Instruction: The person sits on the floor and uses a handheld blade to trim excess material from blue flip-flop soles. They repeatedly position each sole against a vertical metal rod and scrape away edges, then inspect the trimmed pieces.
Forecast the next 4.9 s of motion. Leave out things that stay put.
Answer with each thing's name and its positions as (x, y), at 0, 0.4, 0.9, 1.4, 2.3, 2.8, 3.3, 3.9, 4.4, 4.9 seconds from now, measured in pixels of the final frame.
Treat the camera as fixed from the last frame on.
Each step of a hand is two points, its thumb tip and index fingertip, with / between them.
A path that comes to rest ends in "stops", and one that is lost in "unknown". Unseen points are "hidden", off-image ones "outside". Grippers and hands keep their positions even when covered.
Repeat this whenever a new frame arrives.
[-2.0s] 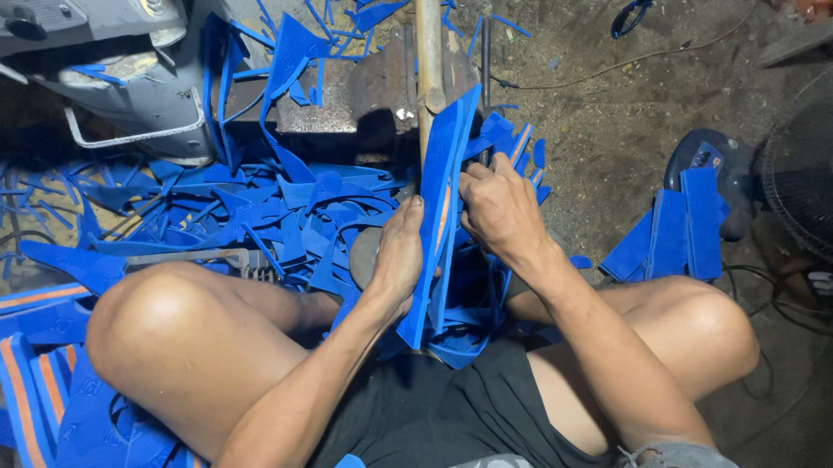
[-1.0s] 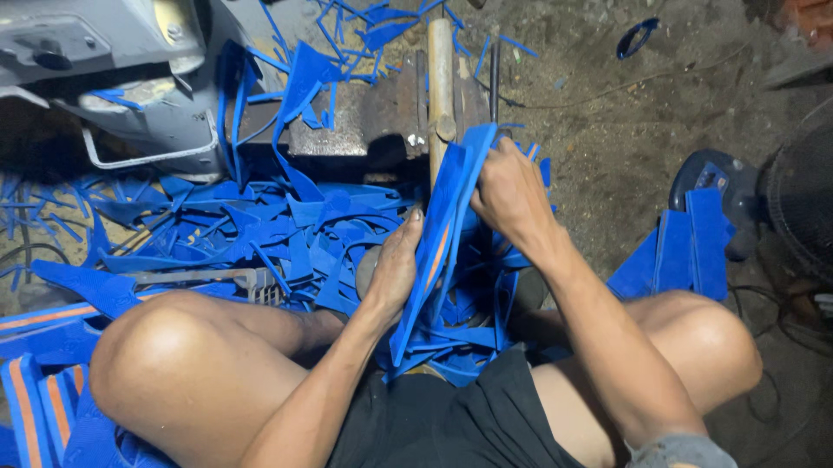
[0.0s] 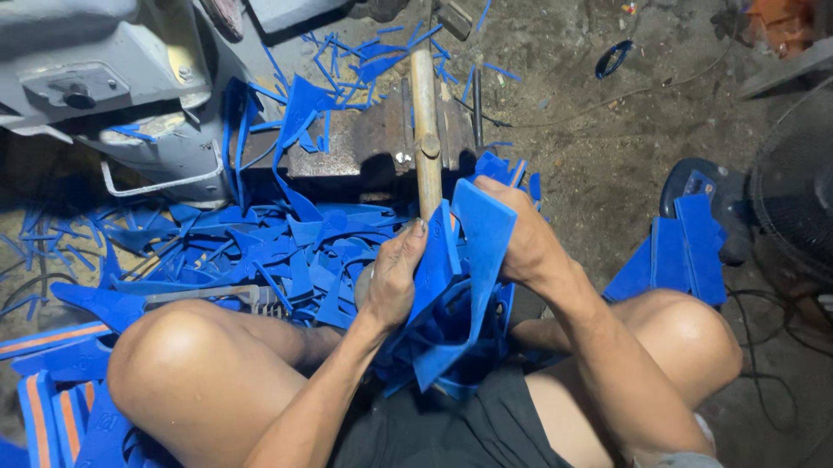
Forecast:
blue foam sole with orange stripe: (433, 266) (408, 287) (419, 308) (369, 170) (404, 188) (410, 196) (411, 185) (436, 203) (445, 219) (443, 227)
blue-handled trimming blade: hidden hidden (532, 204) (464, 255) (517, 222) (525, 223) hidden hidden hidden hidden
wide blue foam offcut: (480, 266) (516, 275) hidden hidden hidden hidden hidden hidden hidden hidden
left hand: (418, 227)/(450, 235) (405, 243)/(438, 269) (454, 242)/(479, 254) (336, 153)/(381, 145) (365, 161)/(394, 159) (371, 174)/(372, 182) (384, 173)/(390, 175) (418, 190)/(433, 185) (425, 207)/(450, 222) (421, 209)/(433, 212)
right hand: (456, 235)/(471, 226) (493, 257)/(488, 198) (492, 214)/(486, 202) (435, 248)/(444, 225) (455, 237)/(454, 227) (462, 234)/(463, 224) (451, 252)/(457, 242) (457, 235)/(465, 221) (459, 225)/(460, 218) (454, 234)/(462, 225)

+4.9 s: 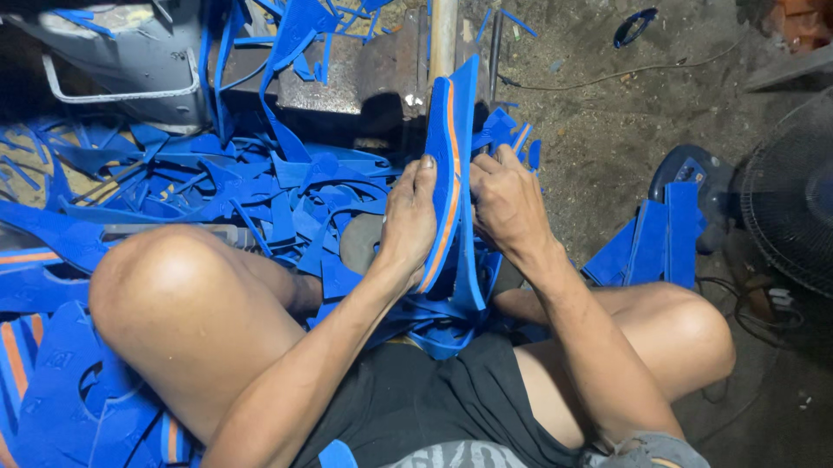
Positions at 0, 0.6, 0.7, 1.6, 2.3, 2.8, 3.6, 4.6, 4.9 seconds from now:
blue foam sole with orange stripe: (445, 185) (445, 185) (445, 184) (442, 231) (441, 239) (420, 269) (329, 81) (418, 130) (372, 107)
blue-handled trimming blade: hidden hidden hidden hidden hidden (537, 168) (480, 199) (460, 202) (508, 167)
long tapered blue foam offcut: (467, 208) (465, 200) (465, 201) (462, 238) (505, 269) (391, 367) stops
left hand: (425, 162)/(435, 167) (423, 166)/(430, 168) (423, 165)/(430, 168) (436, 152)/(455, 157) (447, 179)/(455, 185) (449, 190)/(463, 206) (309, 116)/(358, 89) (392, 127)/(431, 125) (373, 115)/(376, 114)
right hand: (457, 193)/(467, 184) (451, 148)/(458, 142) (453, 145)/(459, 135) (462, 148)/(473, 150) (473, 186)/(478, 173) (518, 170)/(482, 155) (426, 196)/(452, 179) (466, 209)/(462, 184) (482, 172)/(511, 173)

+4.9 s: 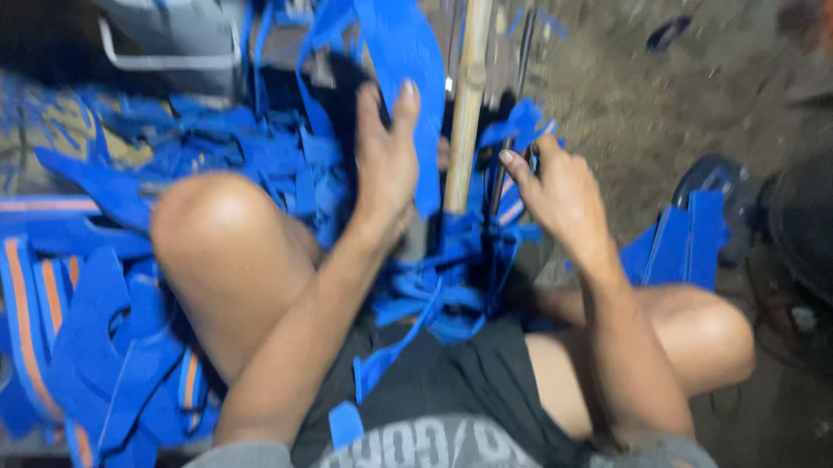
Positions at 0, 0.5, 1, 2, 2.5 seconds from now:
blue foam sole with orange stripe: (404, 85) (374, 111) (465, 166) (464, 174) (464, 175)
blue-handled trimming blade: (531, 156) (532, 203) (537, 142) (501, 130) hidden
left hand: (403, 92)/(406, 93) (355, 100)/(366, 97) (449, 166)/(445, 178) (441, 172)/(455, 191) (442, 172)/(455, 190)
right hand: (505, 159)/(534, 162) (531, 209)/(545, 206) (542, 149)/(542, 147) (504, 135)/(505, 132) (500, 135)/(503, 135)

